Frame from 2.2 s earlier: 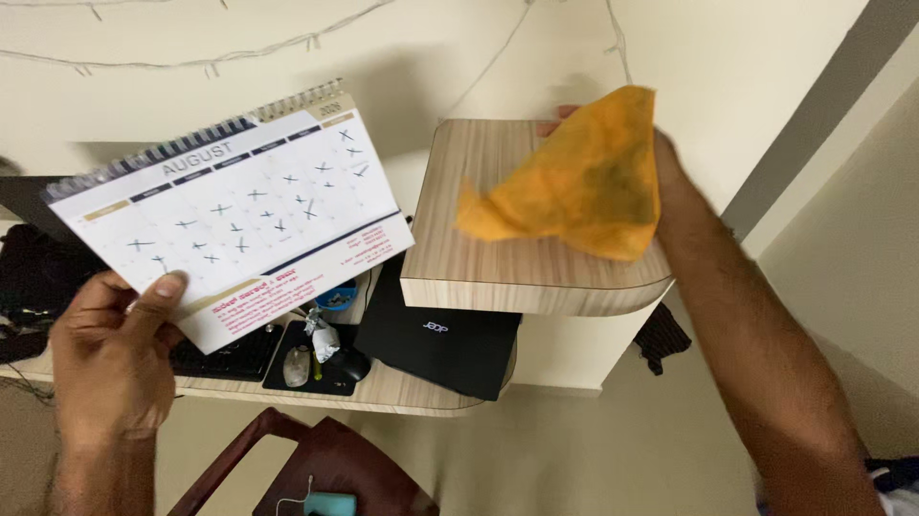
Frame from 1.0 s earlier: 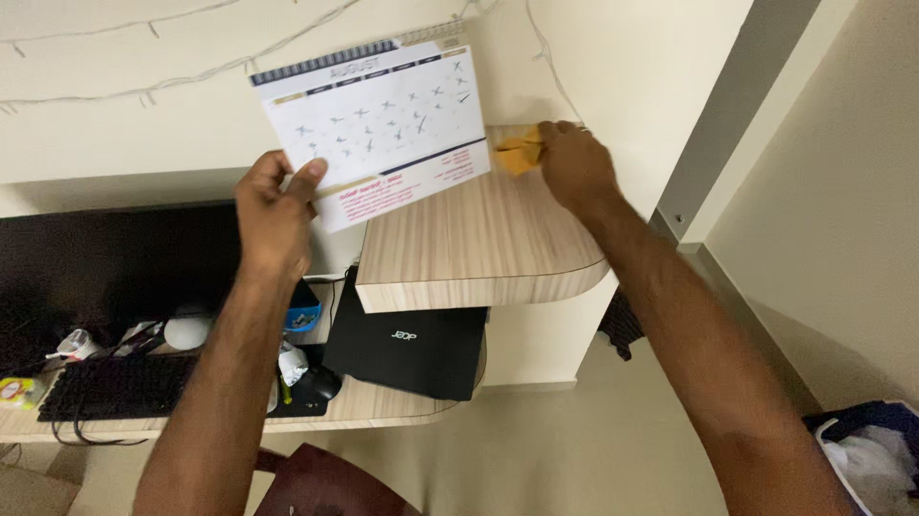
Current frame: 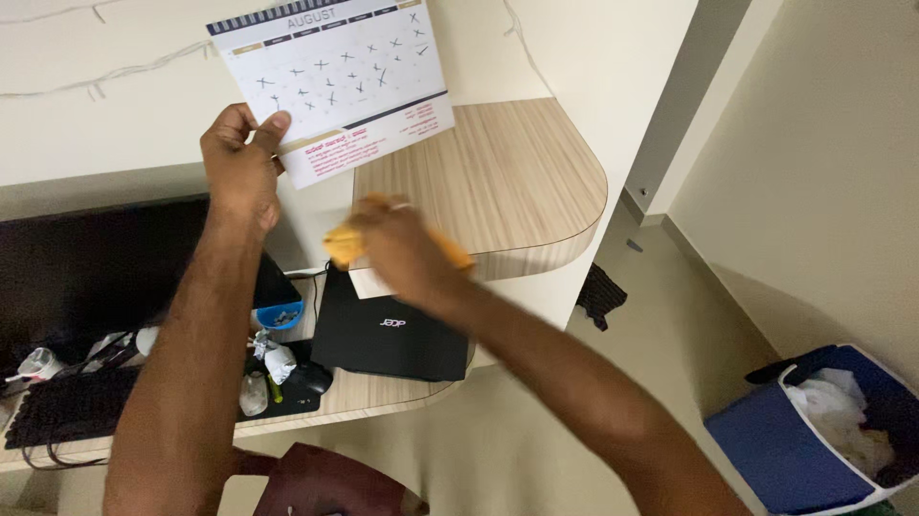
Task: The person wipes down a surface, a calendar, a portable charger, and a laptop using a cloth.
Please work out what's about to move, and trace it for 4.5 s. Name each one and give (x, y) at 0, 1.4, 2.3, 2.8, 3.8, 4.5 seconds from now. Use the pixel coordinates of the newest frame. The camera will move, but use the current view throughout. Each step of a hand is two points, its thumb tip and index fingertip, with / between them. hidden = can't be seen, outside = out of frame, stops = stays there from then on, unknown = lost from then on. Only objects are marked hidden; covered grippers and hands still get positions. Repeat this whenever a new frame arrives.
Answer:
white desk calendar: (337, 83) (259, 116) (334, 105) (455, 81) stops
yellow cleaning cloth: (356, 238) (586, 157) (532, 125) (602, 165) (555, 130) (159, 453)
left hand: (281, 114)/(280, 118) (195, 155)/(195, 160) (275, 139)/(276, 142) (399, 92)/(401, 92) (399, 110)/(381, 107) (152, 485)/(87, 430)
right hand: (374, 245)/(353, 229) (571, 144)/(579, 139) (524, 120)/(529, 106) (598, 119)/(593, 114) (551, 89)/(545, 73) (119, 403)/(86, 393)

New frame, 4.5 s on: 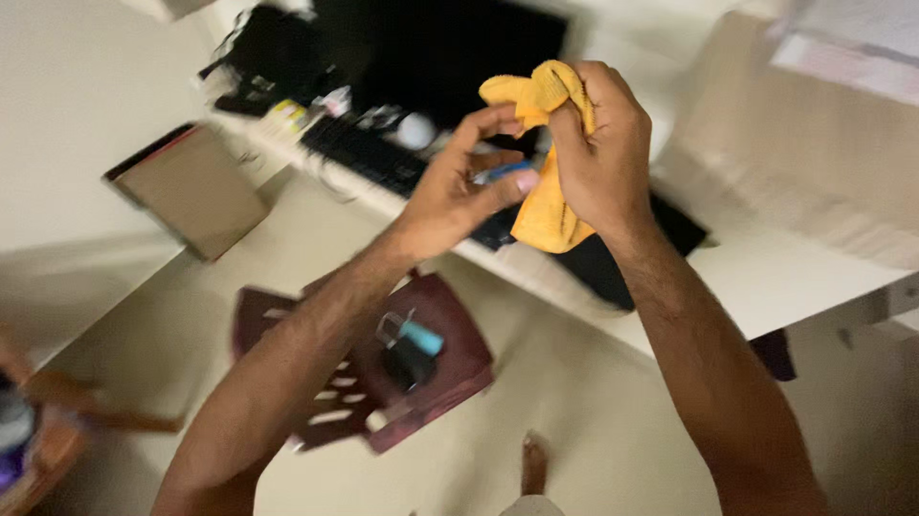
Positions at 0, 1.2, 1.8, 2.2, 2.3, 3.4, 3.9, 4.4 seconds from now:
yellow cleaning cloth: (549, 158) (414, 307) (427, 320) (428, 318) (427, 314) (398, 191) (427, 283) (347, 220)
black power bank with white cable: (399, 351) (399, 351) (400, 356) (380, 332) (377, 327) (397, 266) (381, 185) (357, 131)
left hand: (528, 176)/(518, 111) (404, 320)/(397, 325) (410, 352)/(377, 356) (391, 332)/(364, 331) (388, 329)/(361, 327) (381, 222)/(417, 202) (367, 197)/(403, 170) (373, 211)/(410, 184)
right hand: (563, 102)/(552, 80) (411, 289)/(419, 274) (424, 305)/(432, 289) (426, 297)/(434, 281) (426, 293)/(434, 277) (402, 229)/(383, 182) (447, 319)/(428, 286) (372, 254)/(344, 192)

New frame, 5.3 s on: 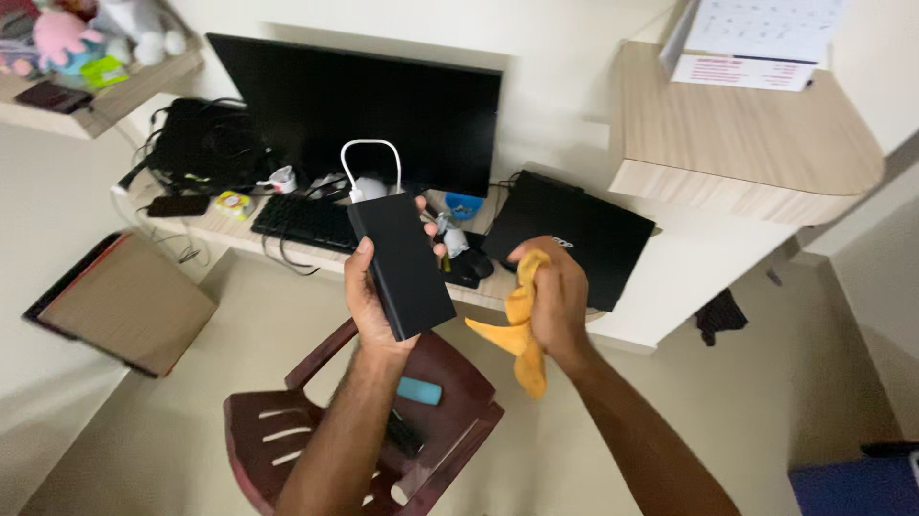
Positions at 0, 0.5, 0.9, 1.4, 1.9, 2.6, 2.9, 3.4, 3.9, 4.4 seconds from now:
yellow cleaning cloth: (521, 318) (522, 297) (653, 277) (873, 173) (855, 153) (855, 135) (694, 158) (414, 285) (417, 398) (458, 409)
black power bank with white cable: (402, 265) (479, 230) (604, 178) (807, 107) (772, 113) (766, 97) (810, 111) stops
left hand: (362, 240)/(406, 201) (477, 222)/(468, 170) (613, 179)/(604, 114) (613, 175)/(625, 151) (591, 201)/(599, 193) (589, 186)/(596, 176) (520, 204)/(526, 192) (341, 309)/(353, 293) (314, 372)/(324, 359) (321, 397)/(329, 386)
right hand: (542, 265)/(517, 262) (490, 304)/(516, 209) (607, 231)/(634, 187) (834, 148)/(865, 94) (809, 140)/(822, 95) (815, 112)/(821, 82) (663, 129)/(662, 113) (369, 243)/(398, 258) (390, 377)/(398, 344) (422, 408)/(427, 379)

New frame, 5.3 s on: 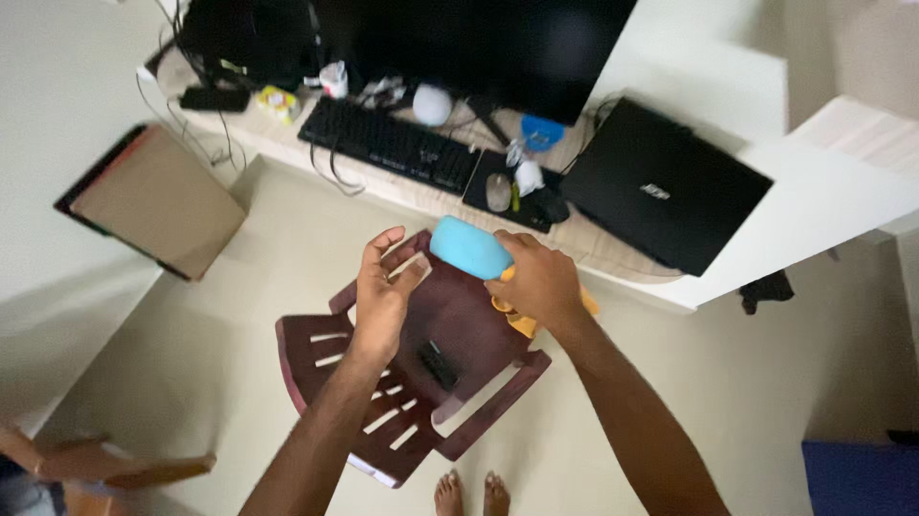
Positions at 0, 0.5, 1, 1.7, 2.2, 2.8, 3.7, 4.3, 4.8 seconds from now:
yellow cleaning cloth: (521, 315) (611, 320) (672, 291) (916, 273) outside outside outside outside (641, 235)
light blue glasses case: (471, 248) (507, 262) (561, 254) (753, 213) outside (916, 15) (907, 21) outside outside
left hand: (423, 264)/(406, 231) (516, 312)/(497, 230) (564, 298)/(554, 212) (868, 208)/(841, 167) outside outside outside (676, 193)/(686, 161) (510, 293)/(511, 265)
right hand: (489, 285)/(498, 229) (593, 256)/(611, 203) (719, 251)/(706, 242) outside outside outside outside outside (621, 215)/(634, 212)

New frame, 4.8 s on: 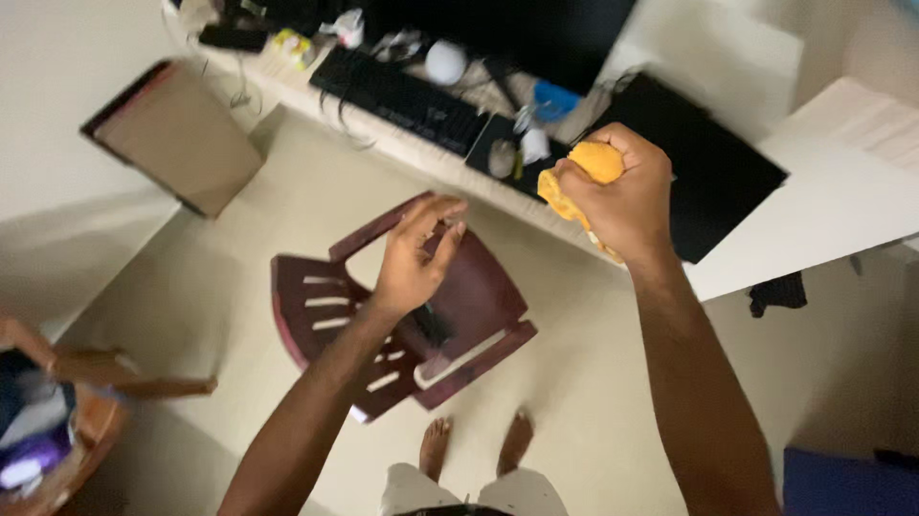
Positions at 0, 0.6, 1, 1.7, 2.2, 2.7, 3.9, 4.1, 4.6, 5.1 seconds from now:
yellow cleaning cloth: (577, 182) (412, 286) (433, 329) (439, 329) (428, 254) (463, 258) outside outside outside outside
black glasses case with teal trim: (432, 324) (432, 324) (417, 319) (426, 302) (396, 222) (427, 201) hidden hidden outside outside
left hand: (459, 228)/(462, 202) (354, 302)/(359, 290) (358, 312)/(361, 302) (357, 303)/(361, 292) (396, 236)/(392, 204) (388, 215)/(462, 197) (771, 263)/(825, 228) outside outside outside
right hand: (561, 162)/(572, 159) (392, 275)/(402, 271) (416, 321)/(432, 313) (423, 318)/(438, 318) (399, 265)/(416, 239) (488, 271)/(525, 211) outside outside outside outside

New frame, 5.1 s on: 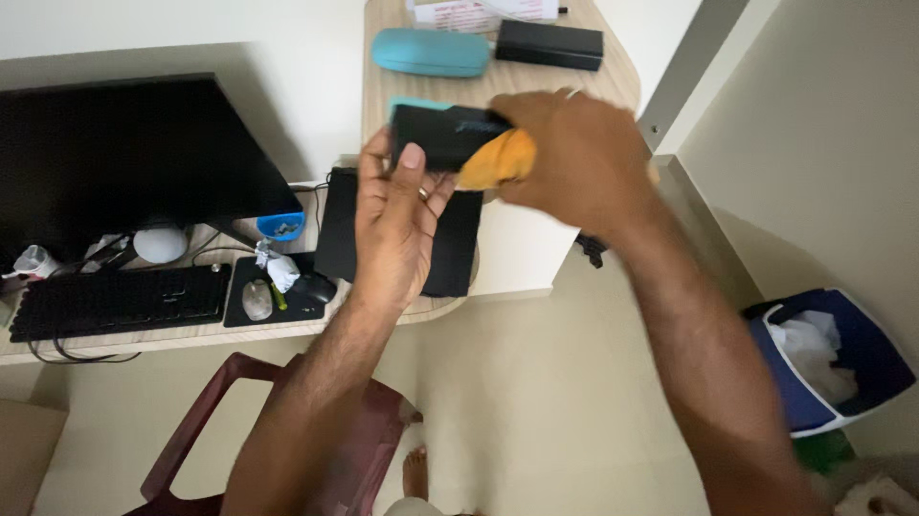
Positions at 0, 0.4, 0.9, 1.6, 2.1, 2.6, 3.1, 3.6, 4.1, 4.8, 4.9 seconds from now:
yellow cleaning cloth: (498, 161) (523, 104) (484, 104) (400, 154) (347, 338) (219, 493) outside outside outside outside outside
black glasses case with teal trim: (448, 138) (476, 91) (433, 93) (433, 96) (433, 96) hidden hidden hidden hidden hidden hidden
maroon plastic chair: (287, 444) (287, 444) (287, 444) (287, 444) (287, 444) (287, 444) (287, 444) (287, 444) (290, 468) outside outside
left hand: (409, 155)/(404, 123) (348, 162)/(356, 143) (317, 178)/(328, 161) (287, 229)/(306, 217) (221, 391)/(240, 371) outside outside outside outside outside outside
right hand: (498, 188)/(497, 101) (531, 136)/(521, 69) (478, 134)/(482, 79) (364, 160)/(383, 108) (305, 327)/(316, 304) (169, 482)/(187, 452) outside outside outside outside outside

